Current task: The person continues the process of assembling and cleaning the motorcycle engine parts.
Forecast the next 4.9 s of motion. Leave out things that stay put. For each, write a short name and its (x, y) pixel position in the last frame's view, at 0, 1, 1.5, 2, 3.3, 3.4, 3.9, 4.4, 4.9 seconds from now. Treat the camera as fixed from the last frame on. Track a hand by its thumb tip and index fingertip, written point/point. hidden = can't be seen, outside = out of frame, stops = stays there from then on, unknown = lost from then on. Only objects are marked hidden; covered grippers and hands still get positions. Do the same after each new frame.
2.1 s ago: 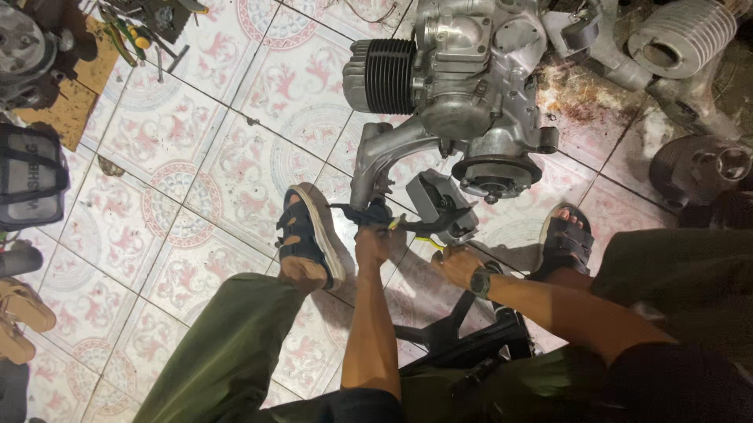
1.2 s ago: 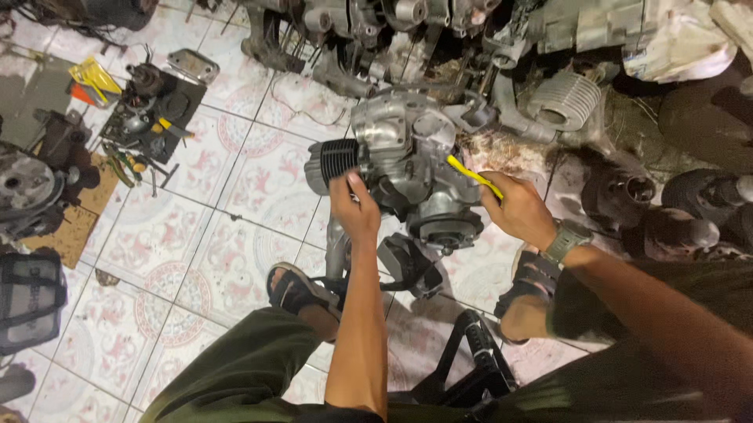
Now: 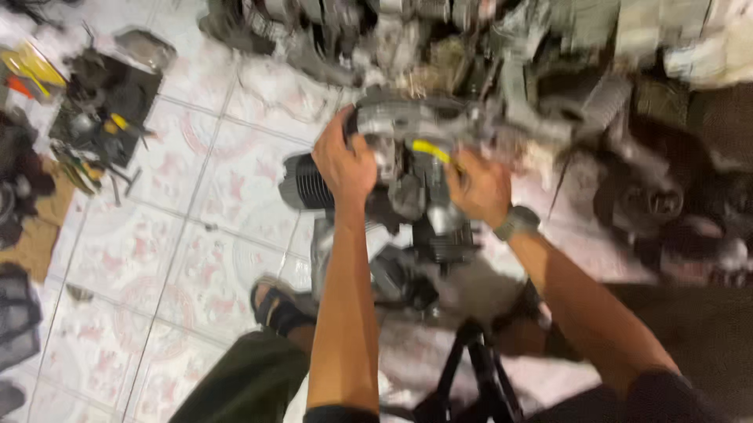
yellow-handled cleaning brush: (446, 159) (453, 149) (451, 151) (466, 156) (457, 140) (467, 150) (448, 132) (438, 127) (438, 134)
left hand: (349, 124)/(349, 95) (328, 69)/(332, 40) (350, 125)/(351, 104) (349, 124)/(358, 101) (352, 118)/(355, 99) (352, 118)/(355, 100) (350, 116)/(357, 97) (349, 118)/(361, 101) (350, 118)/(362, 103)
right hand: (455, 157)/(459, 163) (449, 105)/(450, 113) (450, 155)/(457, 158) (469, 158)/(470, 171) (460, 145)/(468, 155) (473, 156)/(477, 169) (454, 142)/(457, 151) (441, 136)/(443, 148) (441, 145)/(440, 154)

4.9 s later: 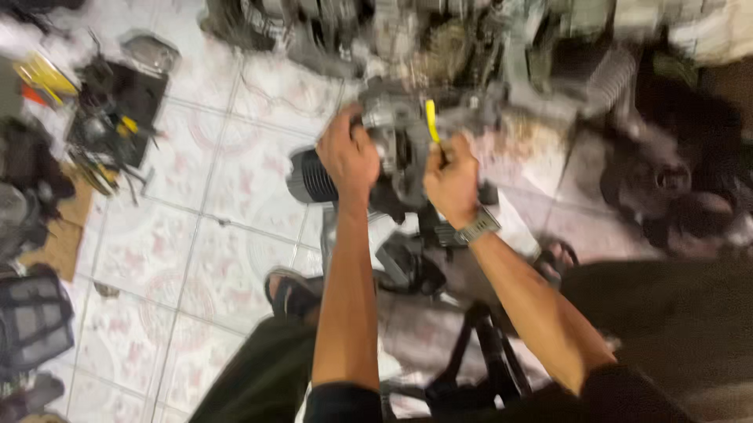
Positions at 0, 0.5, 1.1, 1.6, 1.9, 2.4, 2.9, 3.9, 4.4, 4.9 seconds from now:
yellow-handled cleaning brush: (435, 135) (450, 159) (446, 146) (442, 145) (453, 147) (455, 151) (450, 153) (455, 155) stops
right hand: (439, 146)/(438, 155) (454, 167)/(457, 172) (451, 154)/(453, 156) (446, 156)/(448, 160) (458, 154)/(459, 158) (460, 156)/(460, 158) (457, 160)/(459, 166) (459, 159)/(461, 167) (459, 157)/(459, 161) (463, 155)/(460, 153)

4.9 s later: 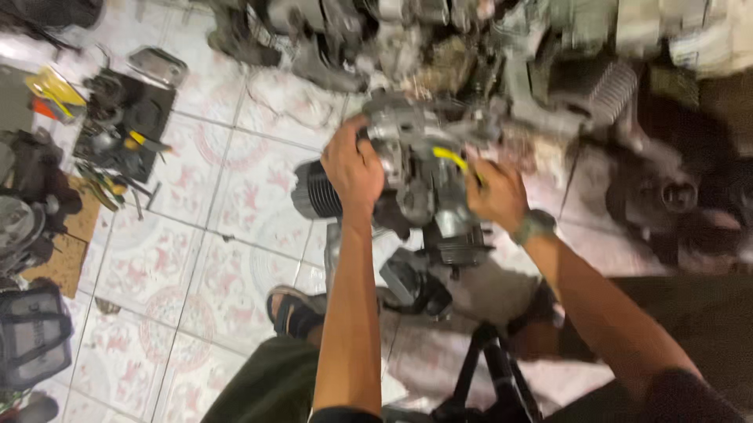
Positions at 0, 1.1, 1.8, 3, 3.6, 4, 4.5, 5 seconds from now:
yellow-handled cleaning brush: (464, 165) (440, 164) (437, 165) (441, 171) (462, 175) (474, 170) (468, 175) (463, 167)
right hand: (470, 168)/(467, 167) (444, 172)/(443, 172) (439, 174)/(445, 179) (445, 178)/(447, 180) (467, 183)/(470, 185) (478, 177)/(480, 176) (466, 179)/(471, 183) (468, 173)/(475, 179)

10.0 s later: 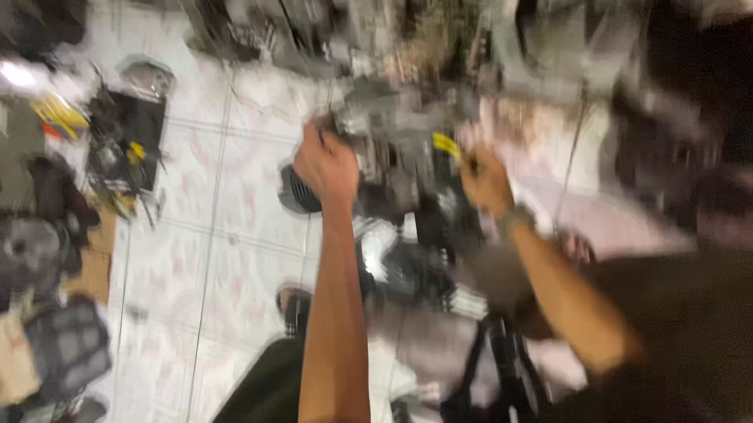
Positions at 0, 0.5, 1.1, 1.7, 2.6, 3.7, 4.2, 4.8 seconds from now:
right hand: (461, 161)/(468, 163) (460, 168)/(465, 169) (458, 149)/(467, 156) (458, 148)/(465, 155) (456, 143)/(461, 151) (462, 146)/(468, 152) (466, 150)/(473, 157) (453, 145)/(461, 148)

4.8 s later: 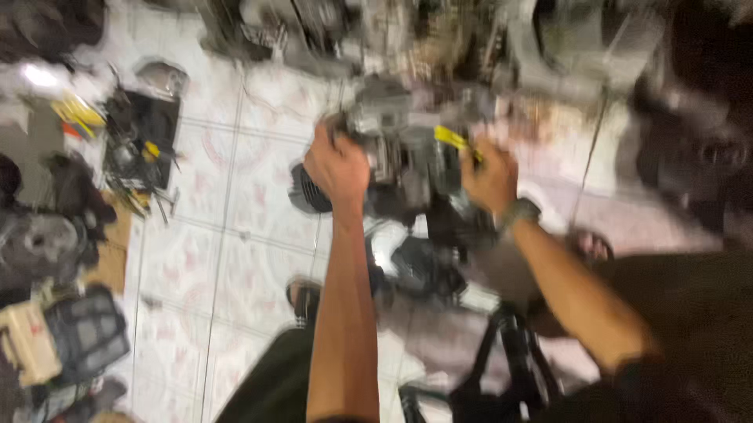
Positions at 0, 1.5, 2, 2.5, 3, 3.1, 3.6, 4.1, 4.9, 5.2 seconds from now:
yellow-handled cleaning brush: (461, 142) (465, 156) (464, 148) (468, 148) (483, 143) (485, 136) (474, 157) (454, 155) (460, 130) (464, 145)
left hand: (334, 133)/(330, 115) (331, 142)/(339, 124) (334, 142)/(342, 118) (334, 140)/(340, 119) (333, 140)/(341, 116) (336, 140)/(342, 116) (336, 138)/(343, 116) (336, 137)/(342, 116) (324, 117)/(328, 98) (312, 86)/(319, 64)
right hand: (464, 149)/(472, 152) (469, 167)/(475, 169) (466, 153)/(473, 164) (468, 153)/(479, 163) (460, 156)/(471, 156) (468, 144)/(475, 145) (460, 167)/(472, 163) (452, 160)/(458, 165) (456, 134)/(466, 130) (458, 103)/(470, 111)

